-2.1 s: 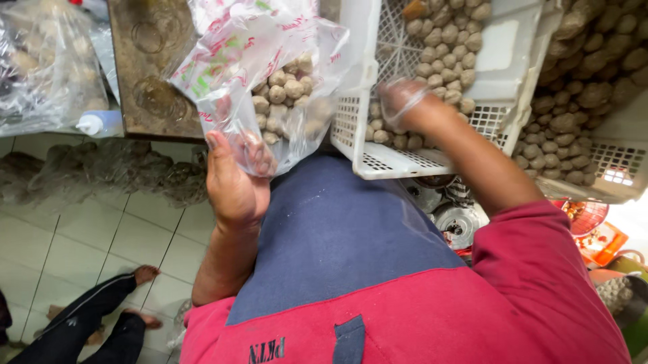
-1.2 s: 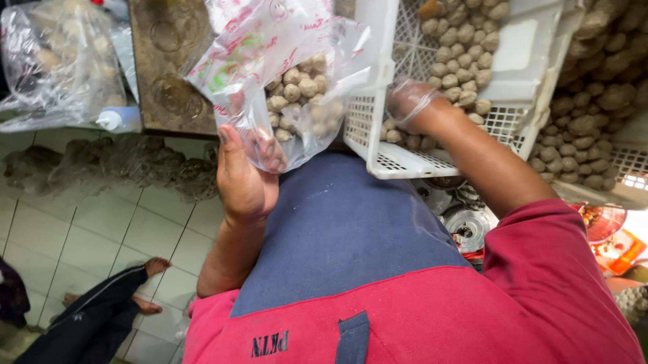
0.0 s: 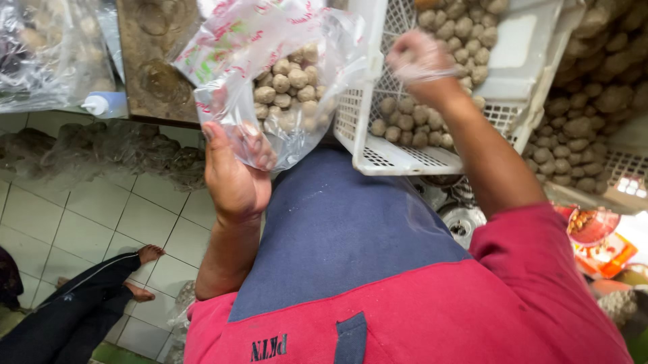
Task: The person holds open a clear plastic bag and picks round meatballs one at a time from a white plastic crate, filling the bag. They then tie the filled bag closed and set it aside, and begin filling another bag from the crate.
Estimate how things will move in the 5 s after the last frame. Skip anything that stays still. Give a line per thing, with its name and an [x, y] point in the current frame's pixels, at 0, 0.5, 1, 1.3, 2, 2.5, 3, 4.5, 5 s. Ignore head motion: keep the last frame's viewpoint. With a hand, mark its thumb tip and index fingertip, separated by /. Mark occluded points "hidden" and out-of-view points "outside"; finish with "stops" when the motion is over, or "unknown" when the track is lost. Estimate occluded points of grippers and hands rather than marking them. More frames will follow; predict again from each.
left hand: [202, 127]/[226, 97] [193, 120]/[242, 130] [209, 120]/[253, 130] [204, 128]/[243, 133] [200, 112]/[219, 76] [196, 116]/[217, 77] [204, 120]/[220, 82] [188, 119]/[205, 80] [193, 119]/[210, 80]
right hand: [386, 54]/[389, 51] [399, 31]/[408, 22] [399, 67]/[401, 54] [355, 70]/[353, 56] [425, 69]/[424, 63] [368, 54]/[371, 39] [404, 87]/[418, 80] [448, 7]/[445, 5] [395, 51]/[394, 48]

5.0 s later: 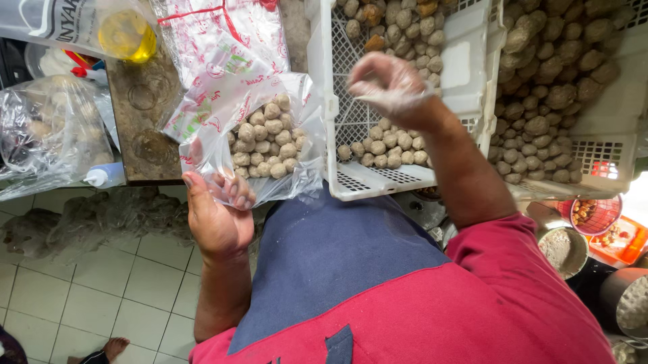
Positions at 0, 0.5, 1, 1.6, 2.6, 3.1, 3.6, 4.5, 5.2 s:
left hand: [181, 175]/[193, 139] [178, 179]/[189, 144] [180, 174]/[191, 140] [174, 182]/[186, 146] [172, 182]/[185, 145] [178, 177]/[190, 141] [170, 186]/[182, 152] [170, 179]/[185, 142] [170, 182]/[184, 146]
right hand: [352, 90]/[351, 88] [393, 18]/outside [324, 104]/[321, 102] [405, 63]/[401, 47] [387, 94]/[384, 83] [357, 77]/[359, 81] outside [401, 66]/[399, 58] [409, 86]/[403, 75]

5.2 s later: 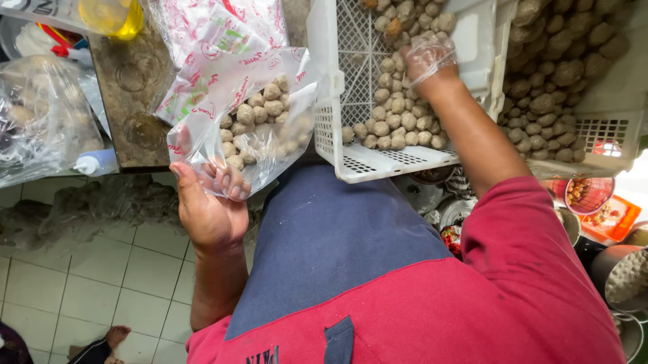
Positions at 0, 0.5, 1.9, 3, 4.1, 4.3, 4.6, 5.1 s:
left hand: [168, 167]/[180, 129] [176, 166]/[187, 128] [172, 160]/[200, 132] [167, 174]/[178, 136] [170, 161]/[187, 122] [178, 157]/[216, 146] [189, 153]/[214, 129] [170, 166]/[183, 129]
right hand: [411, 64]/[406, 52] [398, 56]/[389, 42] [303, 116]/[300, 86] [405, 17]/[406, 4] [406, 109]/[401, 92] [412, 95]/[419, 86] [330, 124]/[326, 98] [285, 144]/[280, 131]

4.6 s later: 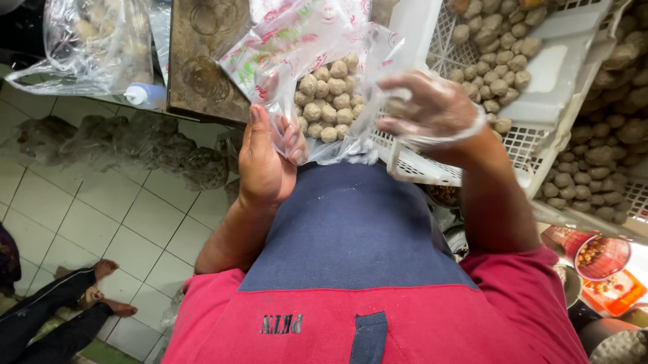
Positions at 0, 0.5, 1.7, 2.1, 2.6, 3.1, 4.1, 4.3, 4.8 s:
clear plastic bag with pink print: [322, 96] [308, 94] [310, 96] [313, 93] [313, 97] [305, 100] [314, 99] [317, 97] [312, 100]
left hand: [250, 108]/[276, 92] [229, 116]/[247, 83] [229, 110]/[252, 79] [228, 106]/[252, 74] [223, 114]/[245, 82] [222, 123]/[240, 90] [223, 115]/[247, 83] [232, 116]/[256, 84] [223, 115]/[249, 86]
right hand: [394, 116]/[400, 90] [345, 124]/[346, 110] [460, 100]/[459, 91] [427, 91]/[427, 79] [435, 86]/[441, 75] [462, 124]/[458, 118] [466, 126]/[463, 116] [408, 108]/[412, 100] [450, 129]/[447, 119]

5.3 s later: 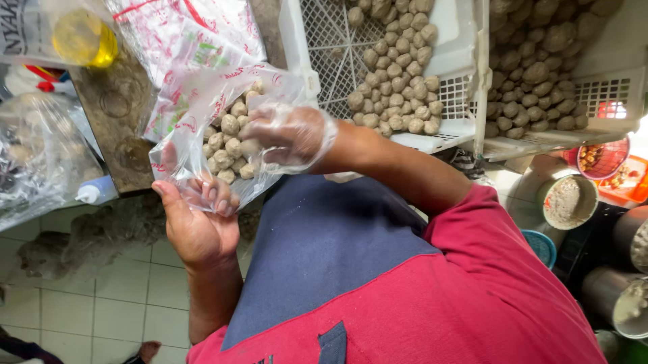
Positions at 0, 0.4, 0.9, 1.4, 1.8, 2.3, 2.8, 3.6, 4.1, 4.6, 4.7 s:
clear plastic bag with pink print: [225, 136] [233, 137] [230, 137] [232, 142] [229, 140] [232, 143] [232, 143] [229, 139] [232, 140] [237, 141] [237, 142]
round meatball: hidden hidden hidden hidden hidden hidden hidden hidden hidden [375, 44] [355, 53]
left hand: [148, 187]/[168, 146] [148, 195]/[165, 154] [149, 186]/[164, 146] [149, 198]/[164, 158] [150, 191]/[164, 149] [150, 195]/[166, 153] [151, 200]/[167, 158] [151, 191]/[168, 149] [148, 195]/[166, 153] [159, 191]/[172, 150] [163, 189]/[175, 148]
right hand: [276, 152]/[266, 132] [419, 48]/[415, 44] [272, 125]/[256, 114] [410, 39]/[408, 33] [302, 112]/[282, 87] [348, 81]/[341, 69] [415, 4]/outside [288, 125]/[273, 100] [421, 62]/[414, 48] [361, 65]/[352, 52] [339, 73]/[325, 57]

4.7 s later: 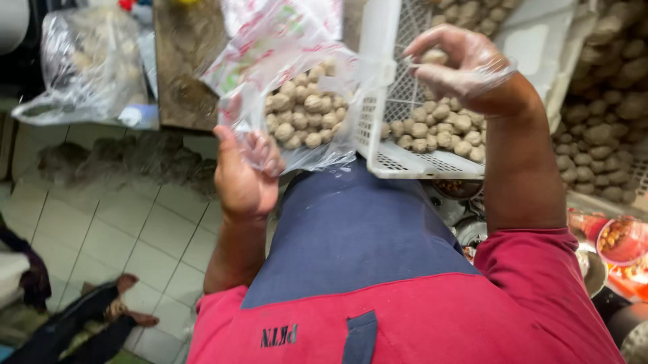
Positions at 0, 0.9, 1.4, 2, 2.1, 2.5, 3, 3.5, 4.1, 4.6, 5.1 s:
left hand: [212, 130]/[232, 97] [193, 139]/[215, 108] [195, 141]/[212, 110] [214, 128]/[238, 93] [217, 129]/[242, 94] [209, 129]/[251, 139] [215, 135]/[235, 105] [201, 143]/[218, 106] [201, 135]/[221, 100] [219, 132]/[240, 101] [206, 134]/[241, 122]
right hand: [411, 72]/[402, 53] [468, 97]/[465, 96] [388, 116]/[374, 81] [442, 95]/[442, 87] [439, 85]/[437, 75] [414, 61]/[413, 48] [416, 76]/[417, 65] [450, 53]/[443, 41] [404, 45]/[397, 25] [455, 78]/[451, 67] [428, 36]/[429, 26]

